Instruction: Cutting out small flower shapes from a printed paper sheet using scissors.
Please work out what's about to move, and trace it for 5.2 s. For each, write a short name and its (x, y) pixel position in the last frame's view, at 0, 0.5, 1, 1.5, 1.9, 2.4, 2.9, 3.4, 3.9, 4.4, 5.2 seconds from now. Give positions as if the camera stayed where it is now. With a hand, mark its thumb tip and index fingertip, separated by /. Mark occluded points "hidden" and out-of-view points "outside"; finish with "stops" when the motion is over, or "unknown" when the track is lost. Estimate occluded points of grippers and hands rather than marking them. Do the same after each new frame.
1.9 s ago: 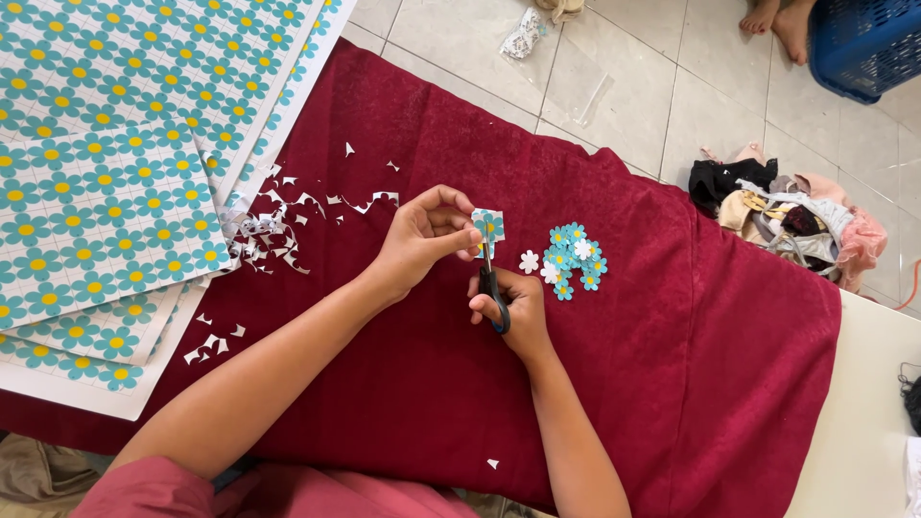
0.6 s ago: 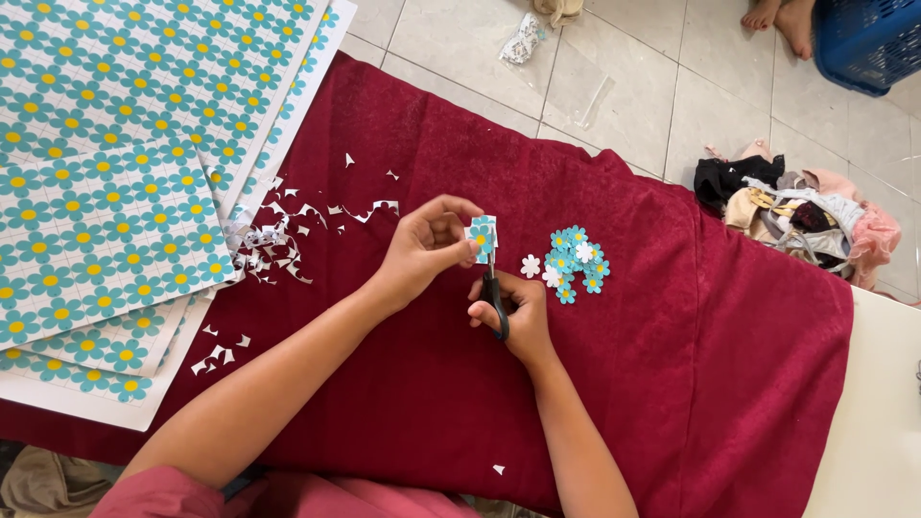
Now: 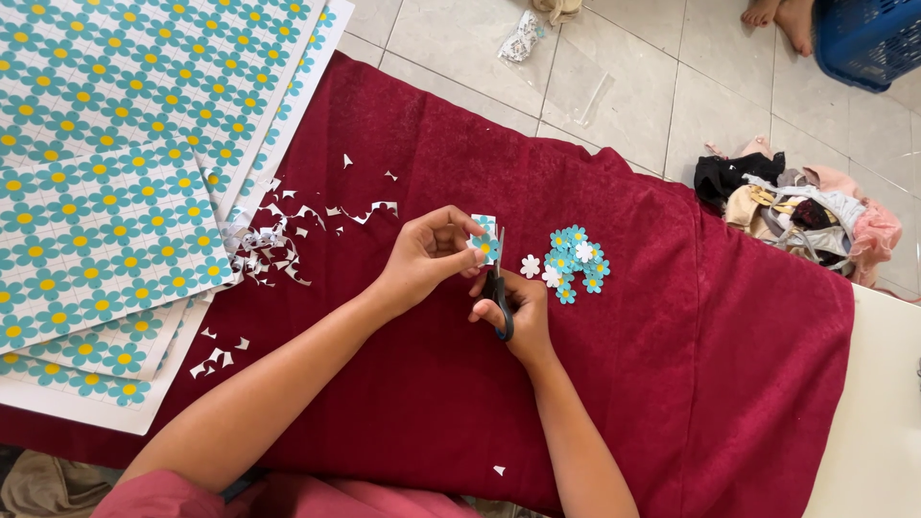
teal paper flower being trimmed: (485, 249) (483, 248) (485, 248) (477, 239) (479, 244) (479, 242) (483, 237) (478, 237) (475, 236) (467, 238) (482, 242)
left hand: (484, 257)/(484, 232) (484, 256)/(483, 234) (482, 250)/(482, 231) (475, 240)/(479, 226) (479, 245)/(484, 229) (478, 244)/(482, 229) (476, 238)/(477, 212) (475, 230)/(471, 216) (467, 226)/(464, 217) (467, 223)/(462, 214) (480, 247)/(475, 228)
right hand: (467, 303)/(468, 295) (465, 297)/(470, 301) (465, 293)/(473, 302) (467, 310)/(473, 305) (466, 309)/(470, 303) (462, 303)/(469, 302) (462, 303)/(472, 308) (462, 302)/(470, 306) (463, 305)/(474, 311) (461, 313)/(474, 318) (461, 314)/(467, 309)

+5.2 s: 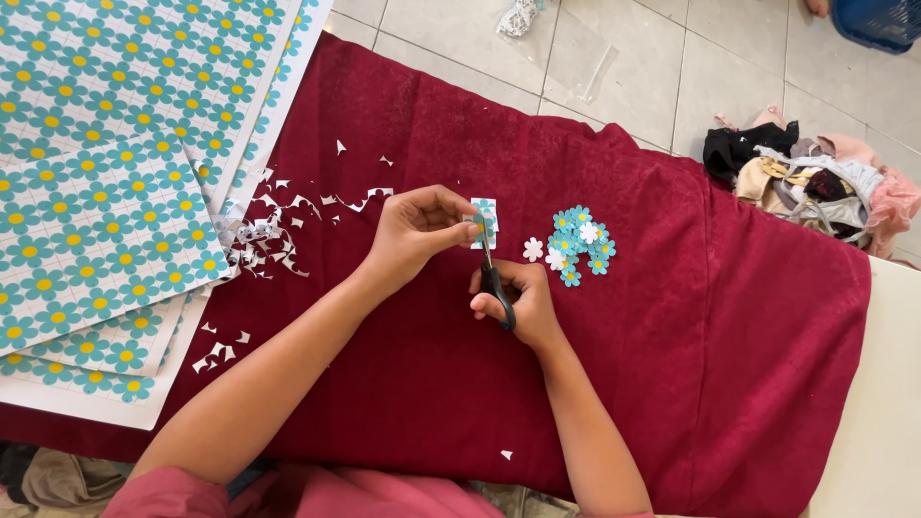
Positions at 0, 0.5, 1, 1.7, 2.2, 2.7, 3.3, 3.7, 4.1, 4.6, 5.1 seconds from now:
teal paper flower being trimmed: (481, 224) (478, 221) (467, 210) (480, 215) stops
left hand: (479, 230)/(474, 211) (480, 231)/(468, 203) (465, 213)/(465, 185) (475, 225)/(471, 199) (473, 224)/(468, 203) (471, 223)/(466, 204) (468, 223)/(442, 205) (467, 222)/(438, 203) (466, 219)/(438, 203) (469, 230)/(443, 207) (469, 226)/(444, 204)

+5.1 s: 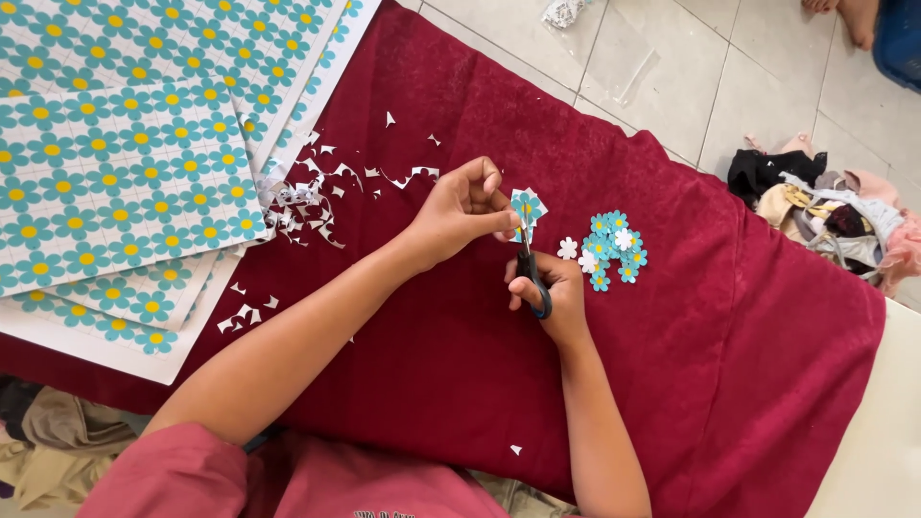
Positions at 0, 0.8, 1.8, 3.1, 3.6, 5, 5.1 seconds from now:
black-handled scissors: (528, 268) (526, 271) (541, 267) (528, 276) (546, 270) (527, 274) (527, 274)
teal paper flower being trimmed: (527, 209) (528, 213) (500, 220) (524, 231) (508, 229) (521, 222) (519, 223)
curly white paper offcut: (414, 173) (414, 173) (403, 169) (434, 150) stops
left hand: (516, 220)/(494, 194) (517, 226)/(528, 198) (496, 215)/(490, 209) (524, 241)/(519, 217) (521, 230)/(524, 182) (518, 250)/(525, 209) (518, 249)/(525, 208)

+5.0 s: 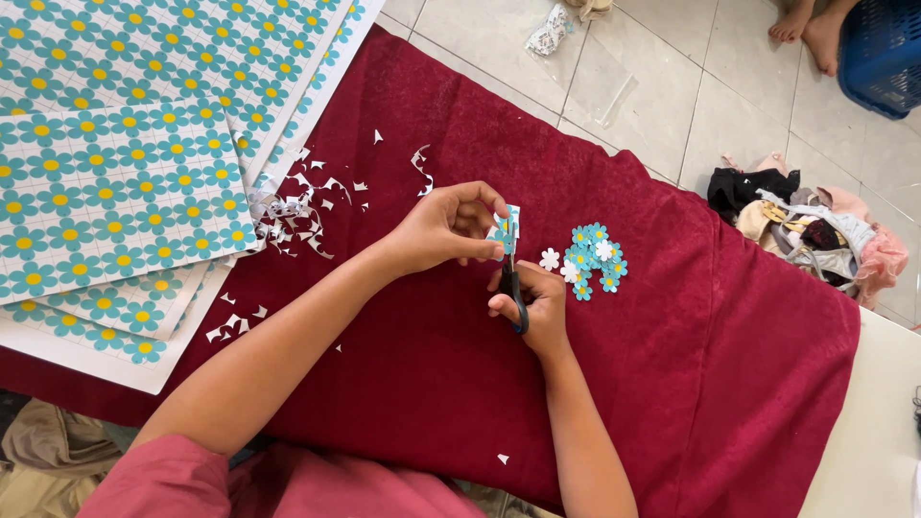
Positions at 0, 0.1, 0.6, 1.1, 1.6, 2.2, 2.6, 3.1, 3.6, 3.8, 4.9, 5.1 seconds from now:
teal paper flower being trimmed: (502, 230) (501, 231) (498, 235) (493, 235) (493, 233) (488, 246) (495, 239) (495, 235) (502, 227) (499, 212) (499, 229) (499, 229)
left hand: (500, 256)/(506, 217) (500, 256)/(506, 216) (495, 249)/(501, 207) (488, 240)/(495, 201) (481, 231)/(489, 195) (487, 244)/(489, 197) (491, 224)/(484, 196) (495, 224)/(492, 209) (499, 236)/(499, 211) (493, 220)/(486, 199) (493, 230)/(488, 211) (492, 231)/(486, 212)
right hand: (481, 300)/(488, 293) (482, 297)/(487, 292) (480, 295)/(489, 297) (480, 295)/(490, 300) (477, 296)/(488, 301) (492, 322)/(494, 311) (494, 317)/(495, 316) (486, 311)/(493, 307) (479, 308)/(485, 299) stops

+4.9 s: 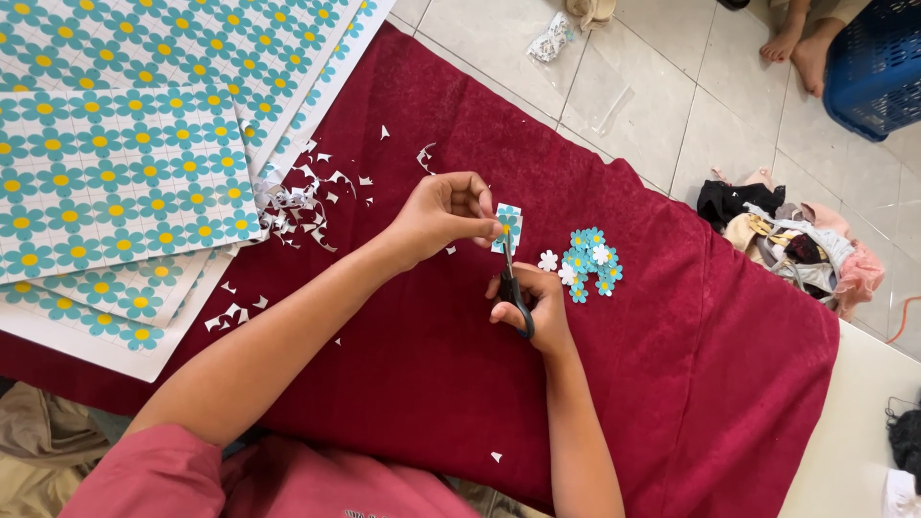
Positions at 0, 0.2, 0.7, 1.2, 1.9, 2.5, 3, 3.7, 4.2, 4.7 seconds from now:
black-handled scissors: (509, 288) (508, 286) (512, 283) (512, 282) (555, 264) (568, 251) stops
teal paper flower being trimmed: (504, 230) (504, 231) (505, 231) (506, 228) (514, 258) (530, 254) stops
left hand: (498, 231)/(493, 212) (497, 233)/(491, 213) (497, 235)/(487, 183) (498, 233)/(484, 182) (506, 259)/(510, 220) (434, 223)/(436, 221) (437, 242)/(440, 231) (481, 340)/(488, 267) (413, 275)/(364, 188) (495, 284)/(479, 195)
right hand: (487, 315)/(490, 301) (486, 313)/(488, 301) (488, 306)/(488, 301) (488, 302)/(493, 304) (513, 268)/(534, 248) (533, 251)/(549, 241) (531, 251)/(546, 242) (536, 251)/(553, 242) (534, 251)/(549, 244) (530, 254)/(545, 246)

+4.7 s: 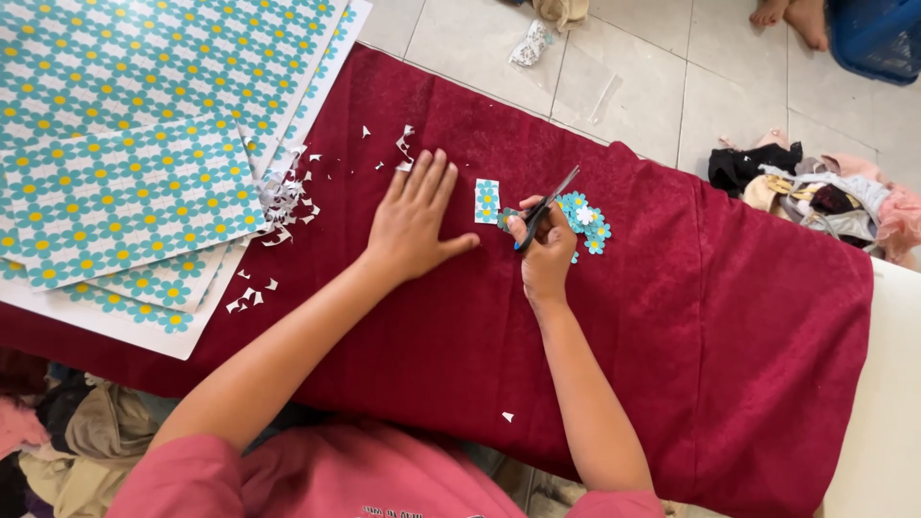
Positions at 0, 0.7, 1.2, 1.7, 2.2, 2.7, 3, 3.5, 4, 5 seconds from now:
black-handled scissors: (540, 211) (540, 212) (537, 212) (540, 208) (536, 206) (497, 243) (503, 238) (503, 234) (503, 233) (498, 240)
teal paper flower being trimmed: (508, 220) (509, 220) (507, 219) (508, 216) (494, 199) (485, 188) (491, 193) (488, 192) (486, 190) (482, 183)
left hand: (480, 248)/(453, 169) (480, 204)/(462, 144) (441, 174)/(373, 112) (419, 164)/(416, 154) (490, 197)/(493, 187) (479, 183)/(478, 178) (490, 196)/(483, 186) (488, 193)/(481, 183) (486, 190)/(480, 180) (482, 175)/(482, 169)
right hand: (508, 215)/(521, 206) (507, 215)/(521, 205) (508, 216)/(520, 206) (509, 212)/(522, 201) (503, 209)/(513, 203) (467, 259)/(482, 251) (475, 253)/(484, 248) (473, 243)/(483, 249) (473, 242)/(483, 250) (472, 250)/(486, 263)

